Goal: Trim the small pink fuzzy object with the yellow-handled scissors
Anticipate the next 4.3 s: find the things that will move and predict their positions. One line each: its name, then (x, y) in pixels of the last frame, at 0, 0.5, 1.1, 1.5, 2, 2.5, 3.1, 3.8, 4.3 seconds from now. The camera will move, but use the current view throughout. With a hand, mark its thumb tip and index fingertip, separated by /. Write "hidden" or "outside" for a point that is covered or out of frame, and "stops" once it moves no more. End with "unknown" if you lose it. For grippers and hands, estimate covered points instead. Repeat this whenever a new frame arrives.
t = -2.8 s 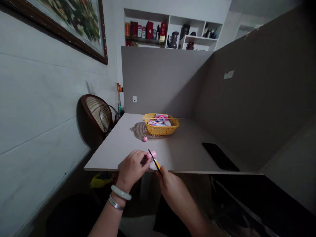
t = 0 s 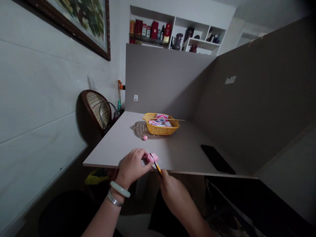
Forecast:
yellow-handled scissors: (157, 167) (158, 168) (156, 167) (158, 170) (158, 171) (157, 168) (156, 166) (160, 173) (158, 170)
right hand: (162, 178)/(160, 183) (161, 178)/(159, 182) (160, 178)/(157, 182) (162, 181)/(159, 184) (162, 183)/(159, 187) (161, 179)/(159, 184) (159, 176)/(157, 180) (165, 184)/(162, 192) (162, 181)/(158, 187)

